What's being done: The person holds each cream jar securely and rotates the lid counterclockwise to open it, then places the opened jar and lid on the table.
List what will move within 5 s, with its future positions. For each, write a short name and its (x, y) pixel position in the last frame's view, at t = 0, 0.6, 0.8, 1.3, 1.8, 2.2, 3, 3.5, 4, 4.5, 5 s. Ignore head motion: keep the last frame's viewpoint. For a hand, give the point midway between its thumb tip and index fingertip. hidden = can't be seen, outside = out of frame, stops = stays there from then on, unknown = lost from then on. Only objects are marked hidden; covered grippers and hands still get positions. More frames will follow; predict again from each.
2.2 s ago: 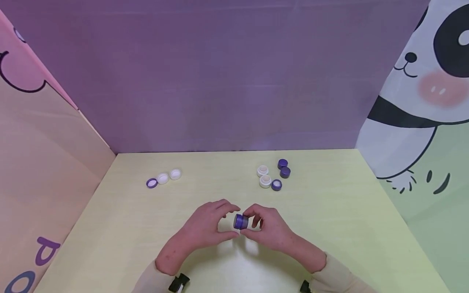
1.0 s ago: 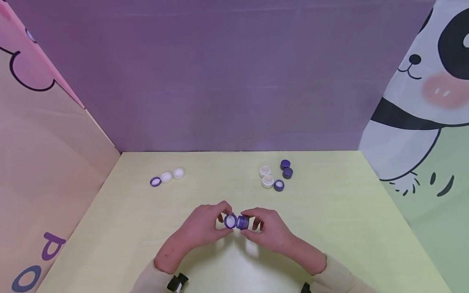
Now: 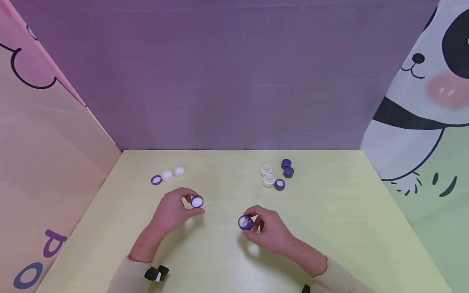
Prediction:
small purple cream jar: (245, 222) (248, 223) (249, 224) (251, 224) (251, 226) (249, 228) (254, 220) (265, 203) (271, 193) (271, 189) (273, 188)
purple lid with white liner: (197, 202) (173, 193) (168, 190) (161, 189) (162, 187) stops
left hand: (196, 203) (172, 192) (167, 190) (159, 188) (160, 188) (161, 186) (160, 186) (162, 182) (178, 179) (194, 182) (203, 188)
right hand: (237, 223) (239, 223) (240, 224) (242, 225) (242, 226) (241, 228) (247, 220) (257, 203) (263, 193) (263, 190) (265, 189)

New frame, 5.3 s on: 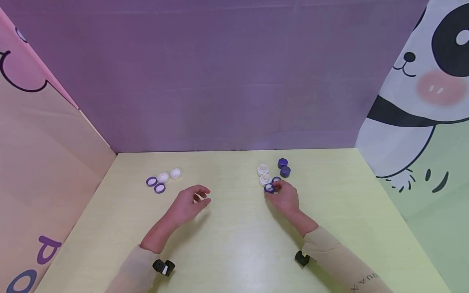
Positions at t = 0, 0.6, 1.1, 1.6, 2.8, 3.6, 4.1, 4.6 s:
small purple cream jar: (285, 173) (285, 173) (285, 173) (285, 173) (287, 172) (275, 188) (258, 207) (250, 213)
purple lid with white liner: (286, 170) (286, 170) (286, 170) (286, 170) (287, 168) (274, 185) (255, 204) (245, 212)
left hand: (204, 195) (209, 205) (215, 210) (226, 221) (225, 223) (221, 219) (227, 213) (234, 211)
right hand: (262, 189) (262, 190) (269, 187) (281, 177) (280, 171) (267, 187) (250, 207) (241, 214)

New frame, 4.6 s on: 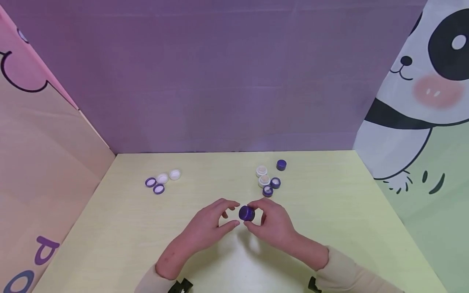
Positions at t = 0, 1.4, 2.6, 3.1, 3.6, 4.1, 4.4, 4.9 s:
purple lid with white liner: (244, 212) (238, 217) (242, 216) (241, 216) (240, 218) stops

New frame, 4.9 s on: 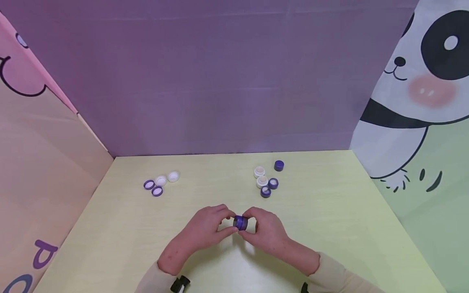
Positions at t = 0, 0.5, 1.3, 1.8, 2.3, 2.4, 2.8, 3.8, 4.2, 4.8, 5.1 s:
purple lid with white liner: (237, 221) (235, 223) (234, 224) (232, 221) (225, 221) (221, 220) (204, 211) (170, 193) (166, 189) stops
left hand: (231, 222) (231, 223) (231, 222) (229, 220) (219, 225) (216, 222) (202, 210) (168, 194) (165, 191) stops

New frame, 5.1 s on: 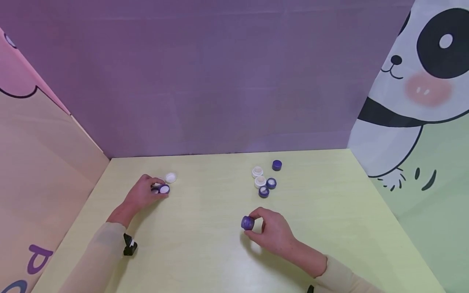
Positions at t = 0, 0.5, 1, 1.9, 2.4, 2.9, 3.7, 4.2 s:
small purple cream jar: (248, 223) (249, 222) (254, 215) (273, 198) (275, 193) (274, 190) (272, 191) (270, 191)
left hand: (162, 189) (162, 188) (164, 188) (183, 193) (193, 203) (195, 209) (196, 212) (196, 213)
right hand: (240, 224) (242, 221) (246, 216) (264, 197) (266, 192) stops

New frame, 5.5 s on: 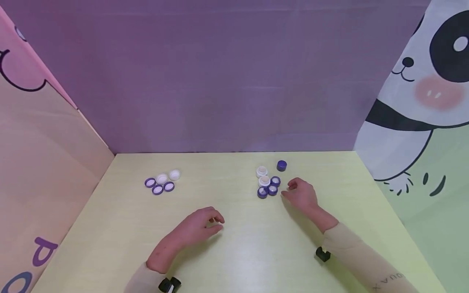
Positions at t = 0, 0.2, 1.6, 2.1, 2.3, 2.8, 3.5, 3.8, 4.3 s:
purple cream jar with glossy lid: (281, 165) (281, 165) (284, 166) (289, 170) (288, 173) (268, 194) (243, 205) (240, 208) (237, 213)
left hand: (217, 223) (223, 225) (229, 236) (226, 231) (225, 230) (227, 217) (231, 206) (232, 207) (229, 213)
right hand: (278, 188) (280, 182) (275, 168) (281, 170) (279, 175) (260, 195) (236, 207) (232, 210) (230, 213)

